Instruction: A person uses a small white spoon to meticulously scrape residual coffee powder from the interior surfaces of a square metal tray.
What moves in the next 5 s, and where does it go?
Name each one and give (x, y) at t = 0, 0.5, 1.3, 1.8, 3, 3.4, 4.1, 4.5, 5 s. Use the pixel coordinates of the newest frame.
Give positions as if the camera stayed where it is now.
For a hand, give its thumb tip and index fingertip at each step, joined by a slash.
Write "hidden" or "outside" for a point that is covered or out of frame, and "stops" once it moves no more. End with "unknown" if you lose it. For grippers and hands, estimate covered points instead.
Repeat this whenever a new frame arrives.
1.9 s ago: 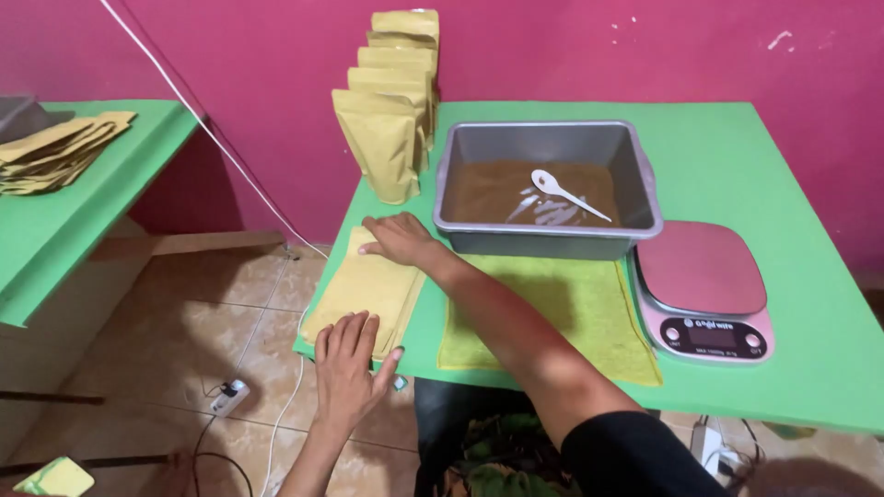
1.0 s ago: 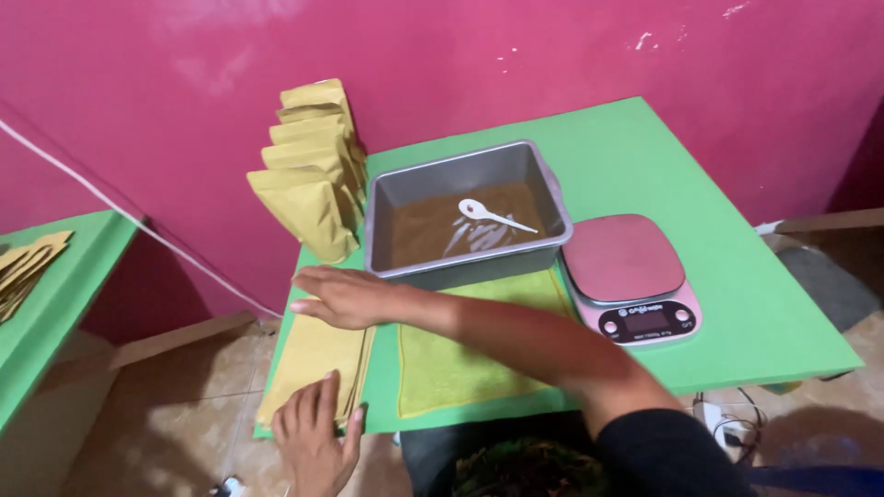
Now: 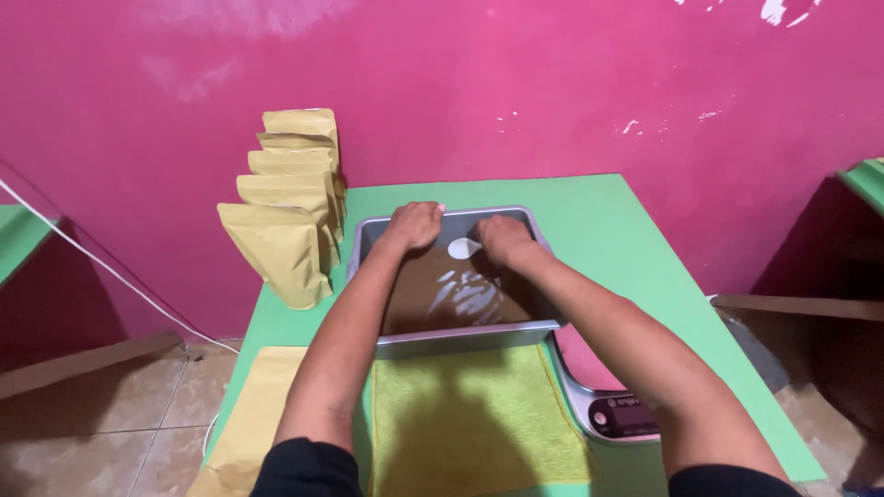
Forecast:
small white plastic spoon: (471, 247) (471, 243) (498, 244) (502, 259) (462, 290) (438, 340) (411, 294) (414, 303) (422, 317)
gray rectangular tray: (453, 277) (460, 280) (457, 278) (464, 312) (465, 304) stops
left hand: (442, 205)/(438, 216) (446, 213)/(435, 221) (371, 231)/(365, 225) (377, 242)/(364, 236) (441, 216)/(440, 235) (442, 219)/(441, 237) (425, 207)/(436, 220) stops
right hand: (476, 258)/(475, 247) (487, 232)/(490, 236) (515, 236)/(520, 234) (524, 247)/(528, 250) (470, 262)/(476, 274) (438, 329)/(444, 334) (423, 280)/(425, 291) (420, 285)/(422, 295) (428, 301)/(432, 309)

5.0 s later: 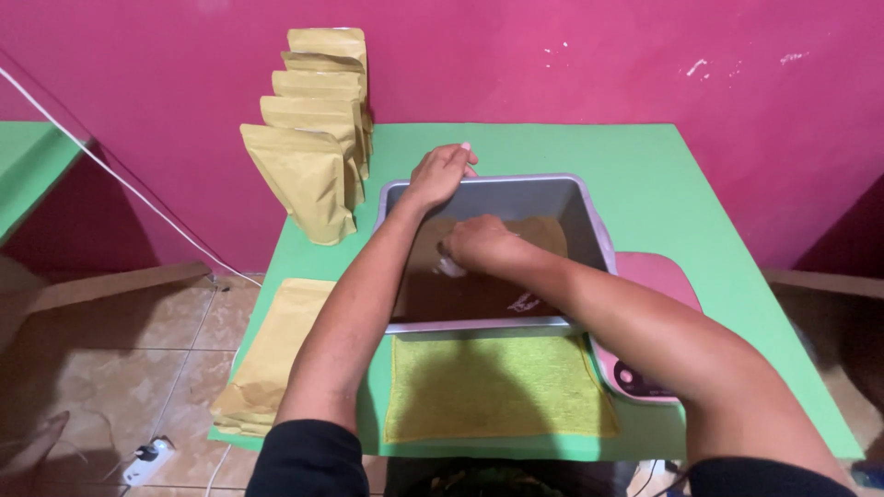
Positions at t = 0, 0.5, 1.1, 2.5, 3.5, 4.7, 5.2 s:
small white plastic spoon: (450, 265) (457, 267) (470, 228) (496, 231) (474, 257) (447, 240) (564, 251)
left hand: (466, 145)/(478, 162) (467, 144)/(479, 161) (466, 146)/(477, 163) (463, 167)/(459, 182) (464, 163)/(469, 166) (469, 164)/(472, 164) (484, 169)/(472, 185)
right hand: (457, 249)/(460, 258) (453, 265)/(456, 253) (479, 218)/(480, 218) (505, 219)/(505, 220) (495, 253)/(480, 247) (458, 221)/(457, 233) (557, 211)/(558, 224)

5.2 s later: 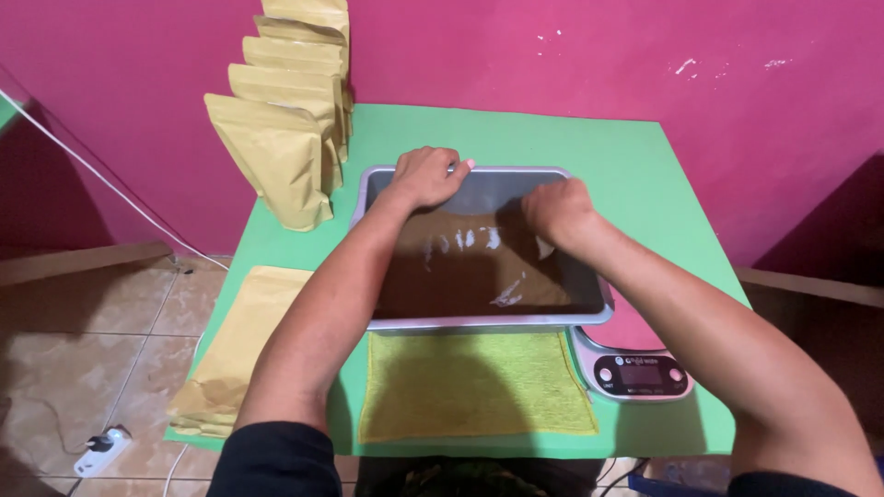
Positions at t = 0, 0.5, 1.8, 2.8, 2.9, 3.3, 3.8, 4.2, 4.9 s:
small white plastic spoon: (546, 247) (527, 236) hidden hidden (412, 223) (419, 249) (408, 277) (465, 292) (548, 300)
left hand: (468, 162)/(455, 178) (475, 166)/(458, 179) (436, 116)/(449, 136) (445, 122)/(458, 146) (444, 121)/(457, 145) (447, 123)/(459, 147) (450, 122)/(462, 145) (453, 123)/(464, 148) (456, 127)/(466, 149)
right hand: (540, 206)/(541, 220) (534, 204)/(532, 214) (419, 213)/(421, 220) (426, 221)/(427, 216) (430, 231)/(427, 232) (427, 249)/(416, 257) (417, 270)/(400, 281) (480, 286)/(460, 302) (562, 300)/(556, 299)

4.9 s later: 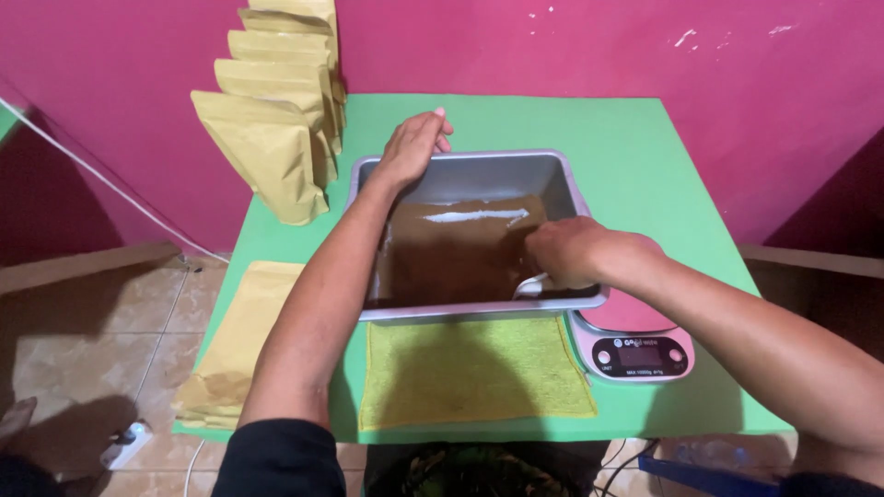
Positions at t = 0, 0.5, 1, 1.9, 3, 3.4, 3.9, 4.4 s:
small white plastic spoon: (536, 283) (539, 224) (513, 222) hidden hidden hidden (458, 210) (428, 218)
left hand: (439, 112)/(452, 135) (459, 150)/(450, 164) (464, 149)/(448, 165) (464, 150)/(450, 169) (450, 129)/(449, 157) (436, 115)/(448, 139) (430, 109)/(444, 128) (424, 104)/(442, 123)
right hand: (550, 282)/(544, 282) (554, 198)/(557, 213) (527, 207)/(527, 212) (524, 216)/(523, 216) (535, 186)/(530, 188) (507, 187)/(507, 191) (485, 200)/(484, 210) (437, 215)/(434, 225)

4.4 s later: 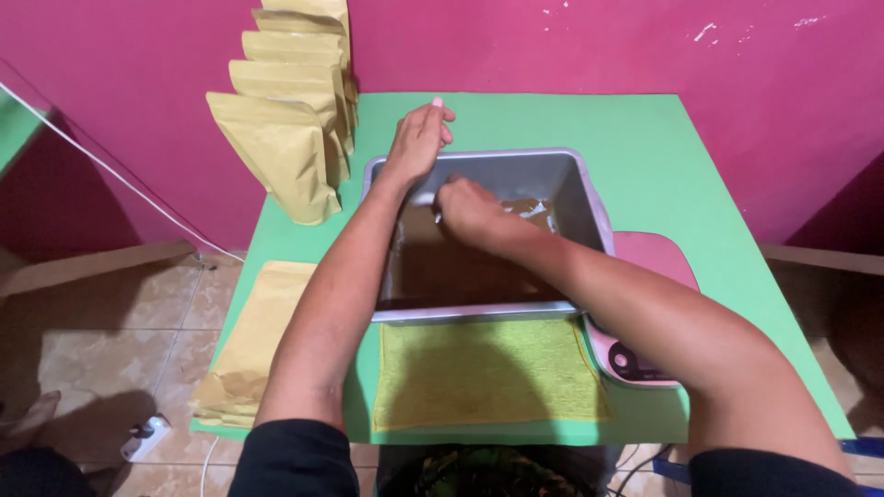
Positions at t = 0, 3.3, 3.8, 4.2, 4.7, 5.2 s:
small white plastic spoon: (439, 215) (457, 204) (454, 204) (451, 198) (440, 213) (420, 213)
right hand: (448, 212)/(445, 222) (475, 216)/(461, 214) (473, 218)/(459, 216) (470, 210)/(458, 211) (456, 216)/(448, 213) (437, 218)/(437, 211)

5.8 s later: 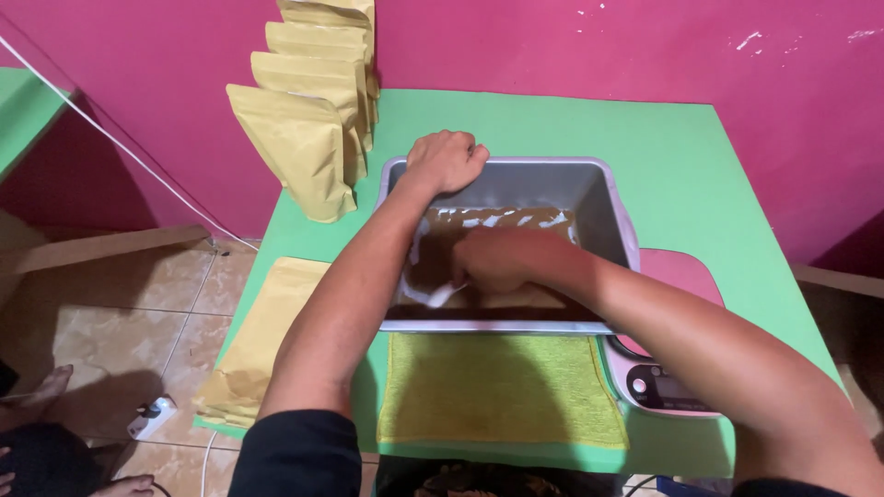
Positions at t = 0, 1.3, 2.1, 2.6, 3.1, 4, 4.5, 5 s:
small white plastic spoon: (446, 291) (501, 301) (562, 294) (574, 273) (584, 255) (537, 253) (491, 248) (541, 251)
right hand: (476, 279)/(465, 290) (504, 295)/(509, 288) (567, 276)/(566, 273) (573, 204)/(572, 214) (572, 210)/(576, 222) (550, 217)/(548, 229) (508, 222)/(506, 238) (544, 214)/(546, 224)

